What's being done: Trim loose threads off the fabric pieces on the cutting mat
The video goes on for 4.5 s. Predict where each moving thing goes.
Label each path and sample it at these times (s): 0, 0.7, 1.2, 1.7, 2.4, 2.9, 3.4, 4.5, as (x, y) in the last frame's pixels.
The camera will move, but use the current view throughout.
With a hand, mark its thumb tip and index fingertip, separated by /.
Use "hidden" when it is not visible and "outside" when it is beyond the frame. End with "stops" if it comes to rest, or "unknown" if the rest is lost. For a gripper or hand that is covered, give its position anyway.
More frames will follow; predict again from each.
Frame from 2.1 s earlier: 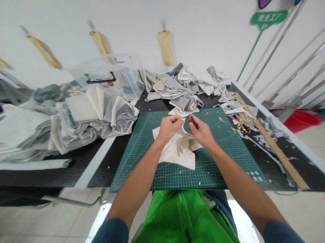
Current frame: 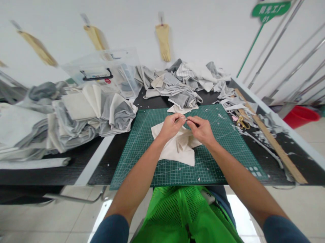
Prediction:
cream fabric piece: (178, 144) (179, 144) (180, 143) (179, 144) (185, 140) (185, 135) (185, 137) (183, 131)
blue thread snips: (193, 122) (193, 120) (202, 124) (211, 130) stops
left hand: (186, 120)/(185, 121) (185, 120)/(185, 116) (184, 131)/(182, 128) (183, 123)/(183, 121) (184, 142)/(185, 135) (189, 157)/(190, 149) (178, 130)/(181, 127) (171, 119)/(169, 117)
right hand: (188, 122)/(184, 122) (189, 122)/(188, 118) (202, 128)/(202, 125) (186, 128)/(184, 118) (199, 122)/(200, 122) (202, 122)/(201, 121) (200, 123)/(201, 119) (198, 118)/(198, 119)

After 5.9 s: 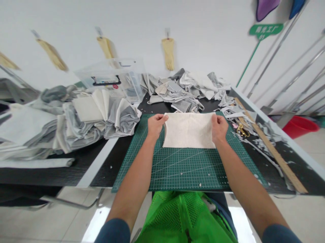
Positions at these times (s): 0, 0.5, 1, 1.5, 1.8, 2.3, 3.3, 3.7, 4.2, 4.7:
cream fabric piece: (189, 130) (189, 132) (191, 121) (189, 125) (188, 136) (183, 139) (183, 134) (176, 128) (147, 131) (137, 127)
left hand: (168, 117)/(167, 118) (168, 117)/(166, 116) (161, 110)/(159, 111) (166, 111)/(163, 111) (181, 123)/(184, 122) (184, 127)/(178, 132) (184, 124)/(182, 121) (176, 122)/(174, 115) (143, 123)/(142, 114) (148, 131)/(147, 127)
right hand: (214, 115)/(213, 118) (215, 116)/(213, 118) (224, 111)/(220, 114) (215, 113)/(213, 118) (202, 118)/(200, 122) (197, 123)/(196, 123) (188, 130)/(187, 128) (184, 127)/(179, 125) (156, 139)/(150, 131) (157, 136)/(152, 131)

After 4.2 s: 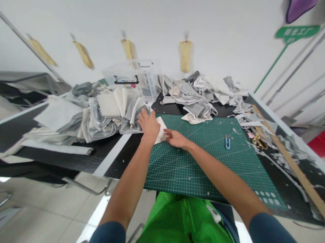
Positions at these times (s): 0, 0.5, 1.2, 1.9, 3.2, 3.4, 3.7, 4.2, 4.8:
cream fabric piece: (159, 130) (150, 125) (148, 130) stops
gray fabric piece with white edging: hidden hidden (197, 109) (199, 110) (201, 142) (203, 146) (197, 147) (200, 145) (196, 148)
left hand: (156, 121)/(157, 113) (160, 129)/(158, 126) (169, 123)/(169, 123) (188, 109)/(190, 112) (190, 131)/(193, 121) (192, 136)/(195, 131) (191, 136)/(190, 127) (190, 141)/(192, 135) (184, 142)/(186, 137)
right hand: (167, 139)/(162, 130) (168, 136)/(164, 130) (182, 126)/(179, 123) (200, 124)/(202, 114) (207, 131)/(202, 129) (208, 132)/(204, 128) (205, 139)/(204, 133) (208, 135)/(206, 130) (204, 130)/(204, 131)

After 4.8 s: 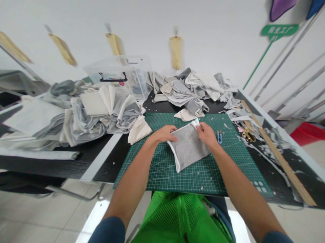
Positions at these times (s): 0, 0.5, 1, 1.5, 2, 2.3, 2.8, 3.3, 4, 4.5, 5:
gray fabric piece with white edging: (189, 145) (189, 138) (187, 138) (185, 140) (186, 141) (186, 142) (186, 147) stops
blue thread snips: (219, 137) (219, 137) (219, 137) (224, 128) (216, 124) (201, 124) (194, 131) (201, 128) (200, 129) (197, 131) (201, 128)
left hand: (177, 141)/(179, 135) (176, 131)/(172, 125) (172, 126)/(170, 120) (172, 126)/(169, 124) (178, 122)/(177, 127) (185, 126)/(184, 125) (186, 129)/(187, 128) (188, 130)/(188, 131) (187, 130)/(187, 134) stops
right hand: (196, 127)/(196, 128) (205, 125)/(204, 127) (203, 128)/(203, 130) (216, 134)/(221, 129) (215, 130)/(213, 125) (200, 126)/(197, 120) (187, 132)/(186, 127) (195, 124)/(192, 129) (194, 124)/(193, 131) (187, 131)/(187, 129) (196, 124)/(195, 132)

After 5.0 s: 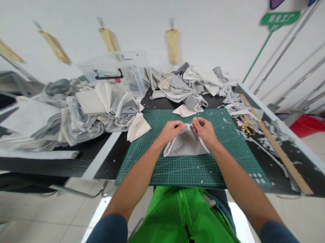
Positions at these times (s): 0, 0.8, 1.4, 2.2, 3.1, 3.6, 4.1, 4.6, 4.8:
left hand: (187, 126)/(184, 131) (185, 123)/(185, 126) (188, 126)/(185, 132) (182, 121)/(183, 124) (184, 122)/(184, 124) stops
right hand: (194, 119)/(194, 127) (196, 119)/(194, 120) (191, 123)/(192, 126) (192, 125)/(190, 118) (188, 128)/(185, 122) (189, 127)/(186, 124) (189, 127)/(186, 125) (190, 125)/(188, 121) (191, 125)/(188, 121)

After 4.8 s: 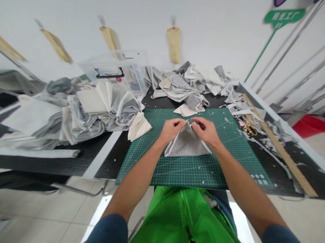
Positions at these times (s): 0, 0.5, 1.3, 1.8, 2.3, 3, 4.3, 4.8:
left hand: (187, 123)/(187, 124) (191, 128)/(189, 129) (184, 123)/(184, 123) stops
right hand: (192, 125)/(190, 121) (191, 125)/(191, 128) (190, 128)/(188, 125) (190, 127)/(188, 123) (190, 127)/(188, 123) (192, 125)/(188, 126) (194, 123)/(193, 119) (190, 127)/(189, 123)

